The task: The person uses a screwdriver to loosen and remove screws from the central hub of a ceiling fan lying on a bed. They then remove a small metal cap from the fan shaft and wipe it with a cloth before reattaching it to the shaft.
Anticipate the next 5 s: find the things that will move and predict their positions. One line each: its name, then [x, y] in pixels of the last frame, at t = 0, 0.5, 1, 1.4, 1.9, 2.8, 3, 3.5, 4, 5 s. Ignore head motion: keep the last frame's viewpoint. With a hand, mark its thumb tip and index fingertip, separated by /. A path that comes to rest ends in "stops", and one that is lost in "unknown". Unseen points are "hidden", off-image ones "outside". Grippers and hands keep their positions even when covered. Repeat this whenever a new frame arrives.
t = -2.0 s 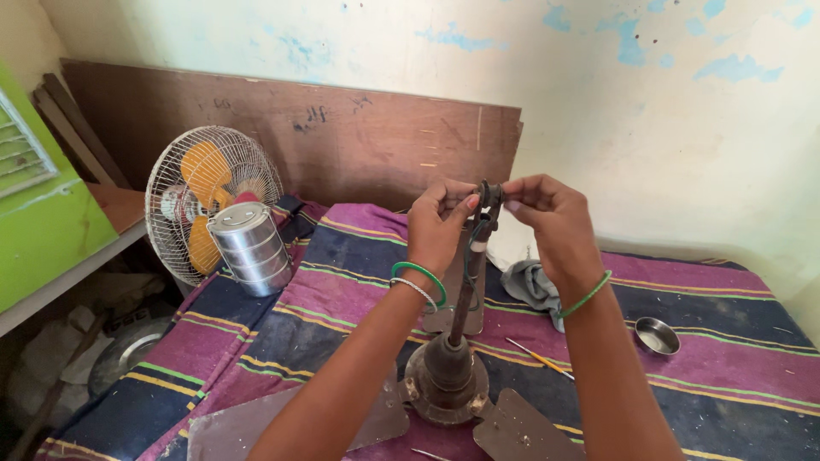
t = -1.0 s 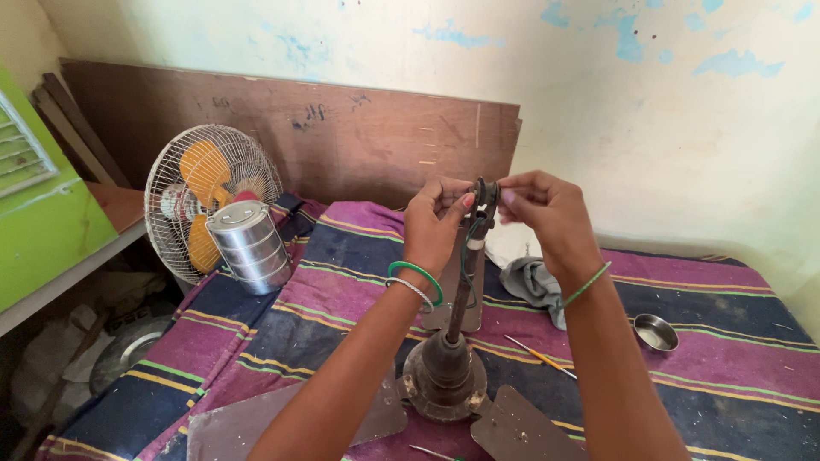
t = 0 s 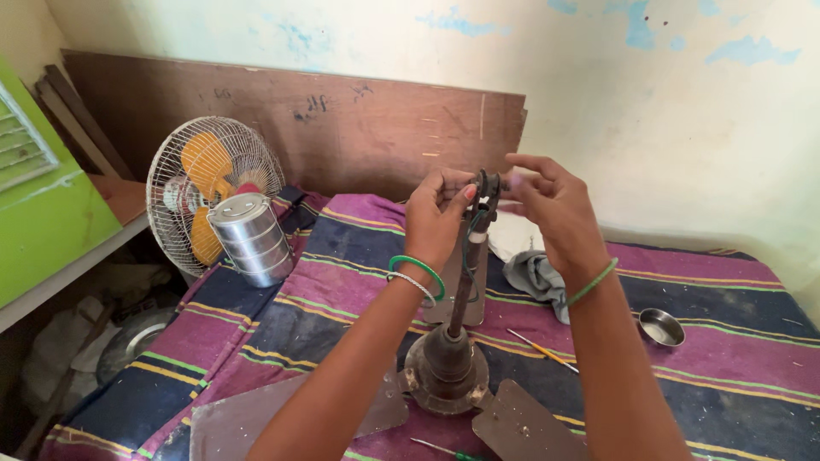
black rubber spool-shaped cap: [488, 184] [488, 184] [488, 184] [488, 184] [490, 184] [493, 200] [493, 222] [503, 263] [496, 298] [481, 332]
left hand: [472, 188]/[471, 181] [473, 187]/[473, 178] [470, 188]/[469, 181] [466, 185]/[465, 181] [462, 180]/[462, 177] [451, 187]/[475, 211] [503, 225]/[492, 238] [479, 242]/[494, 270] [480, 277]/[511, 301] [478, 311]/[495, 313]
right hand: [516, 186]/[509, 179] [514, 177]/[507, 176] [511, 175]/[499, 182] [513, 190]/[513, 175] [482, 205]/[487, 171] [500, 212]/[488, 197] [502, 246]/[500, 220] [502, 282]/[513, 245] [533, 299]/[526, 272] [497, 328]/[492, 326]

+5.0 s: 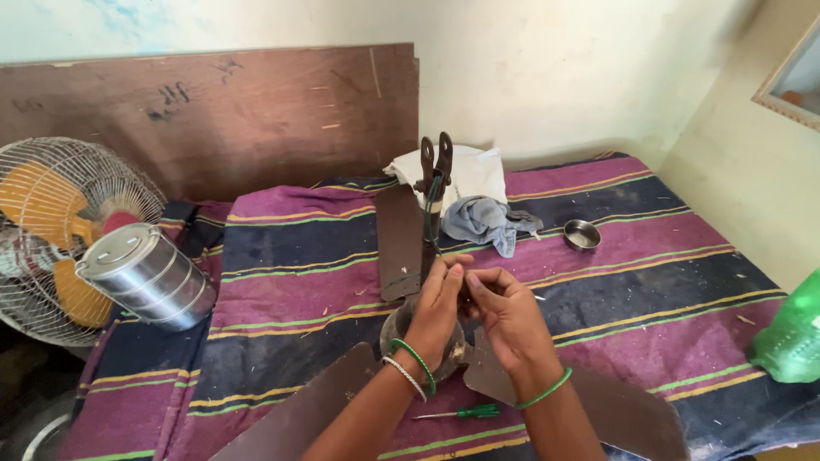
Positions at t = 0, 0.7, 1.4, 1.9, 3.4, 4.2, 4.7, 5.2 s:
black rubber spool-shaped cap: [464, 288] [487, 302] [493, 232] [486, 216] [503, 214] [502, 214] hidden hidden
grey cloth rag: [486, 222] [486, 222] [492, 212] [490, 211] [521, 252] [529, 260] [535, 248] [529, 249]
left hand: [456, 269]/[472, 265] [484, 283]/[485, 292] [491, 225]/[491, 227] [491, 200]/[488, 207] [497, 207]/[502, 215] [498, 209]/[495, 207] [510, 200]/[515, 197] [500, 208]/[503, 207]
right hand: [477, 279]/[471, 279] [527, 275]/[510, 281] [502, 216]/[508, 213] [495, 216]/[511, 212] [512, 195]/[506, 200] [517, 212]/[519, 206] [521, 199]/[521, 192] [516, 214]/[510, 194]

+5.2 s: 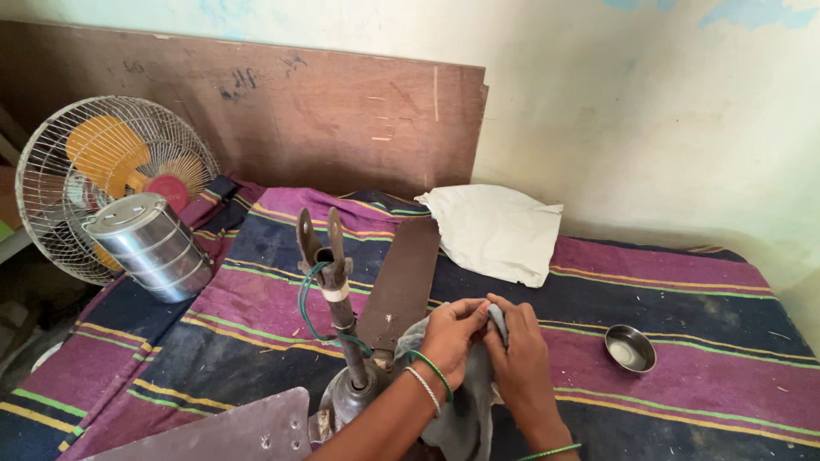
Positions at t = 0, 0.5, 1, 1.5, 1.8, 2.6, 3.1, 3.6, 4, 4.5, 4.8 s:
black rubber spool-shaped cap: hidden hidden [510, 327] [506, 329] hidden hidden [498, 344] [496, 326] [498, 311] [415, 252] [369, 238]
metal bolt: hidden hidden hidden hidden hidden hidden hidden hidden hidden [284, 253] [255, 245]
grey cloth rag: [469, 389] [486, 387] [490, 389] [486, 398] [483, 398] [483, 395] [484, 392] [472, 370] stops
left hand: [486, 306]/[493, 305] [493, 304]/[498, 306] [509, 321]/[520, 326] [497, 323]/[506, 326] [505, 333]/[512, 331] [499, 336]/[510, 335] [493, 345]/[500, 341] [486, 319]/[493, 319] [489, 305]/[485, 301] [301, 264]/[299, 229] [267, 242]/[284, 228]
right hand: [490, 326]/[492, 298] [506, 305]/[511, 296] [521, 305]/[517, 320] [520, 320]/[511, 312] [513, 315]/[504, 306] [510, 324]/[519, 321] [507, 329]/[500, 333] [504, 292]/[513, 271] [486, 332]/[489, 287] [409, 275]/[415, 230] [364, 253]/[369, 218]

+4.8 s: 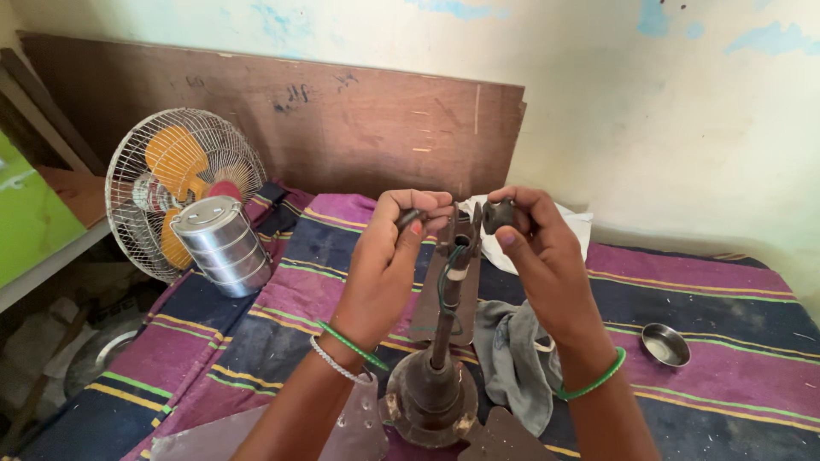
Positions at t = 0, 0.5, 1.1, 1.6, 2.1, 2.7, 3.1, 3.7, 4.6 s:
black rubber spool-shaped cap: [498, 216] [487, 199] [482, 203] [482, 206] [480, 207] [477, 212] [475, 214] stops
metal bolt: [409, 219] [409, 221] [427, 213] hidden hidden hidden hidden [445, 213] [438, 220]
left hand: [418, 217]/[433, 206] [415, 215]/[418, 215] [438, 215]/[436, 203] [468, 212]/[472, 200] [464, 215]/[469, 193] [464, 217]/[467, 199] [465, 222]/[471, 197] [435, 226]/[453, 192] [425, 225]/[443, 208]
right hand: [497, 228]/[496, 201] [497, 197]/[476, 188] [492, 204]/[475, 195] [481, 223]/[485, 197] [473, 225]/[480, 198] [471, 233]/[476, 202] [467, 234]/[475, 205] [466, 236]/[467, 211] [465, 237]/[464, 211]

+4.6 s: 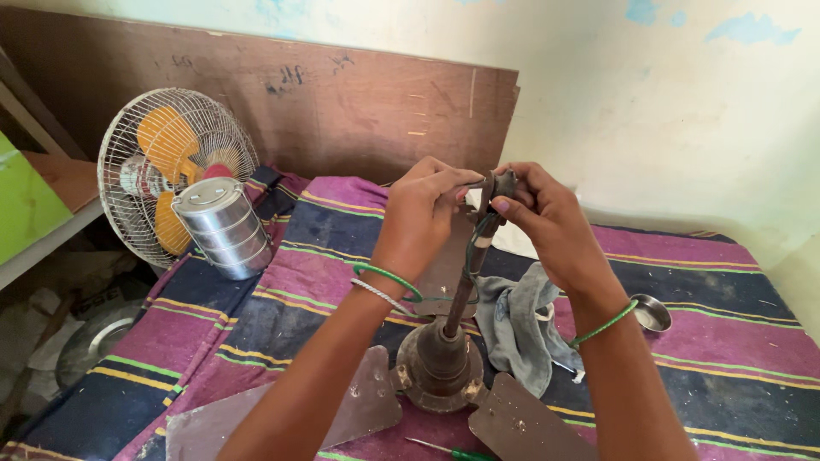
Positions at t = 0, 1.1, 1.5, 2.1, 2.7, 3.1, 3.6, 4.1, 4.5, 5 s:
left hand: [459, 190]/[477, 173] [487, 183]/[487, 188] [479, 178]/[482, 184] [471, 183]/[475, 185] [473, 189]/[477, 174] [468, 189]/[478, 175] [462, 199]/[484, 164] [466, 181]/[473, 174] [471, 190]/[479, 164] [488, 188]/[485, 182]

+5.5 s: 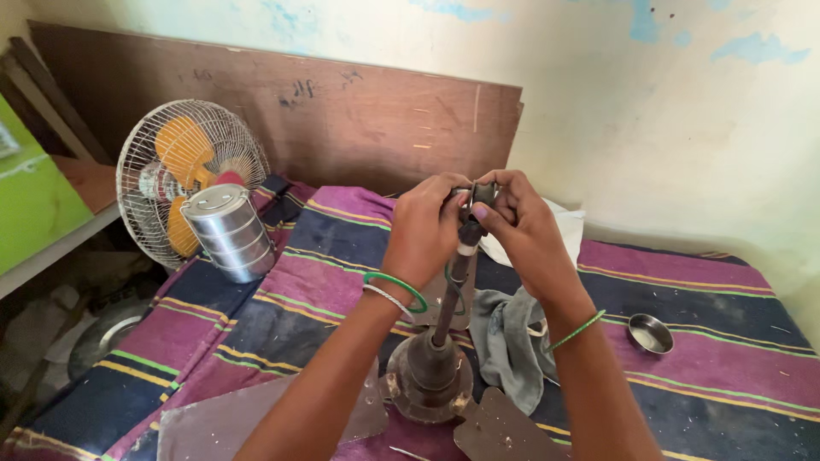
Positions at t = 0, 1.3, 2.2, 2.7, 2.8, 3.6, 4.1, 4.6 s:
left hand: [462, 193]/[466, 185] [457, 196]/[461, 192] [456, 198]/[447, 193] [451, 201]/[444, 193] [454, 201]/[445, 194] [448, 193]/[442, 196] [447, 195]/[442, 196] [445, 188]/[440, 189]

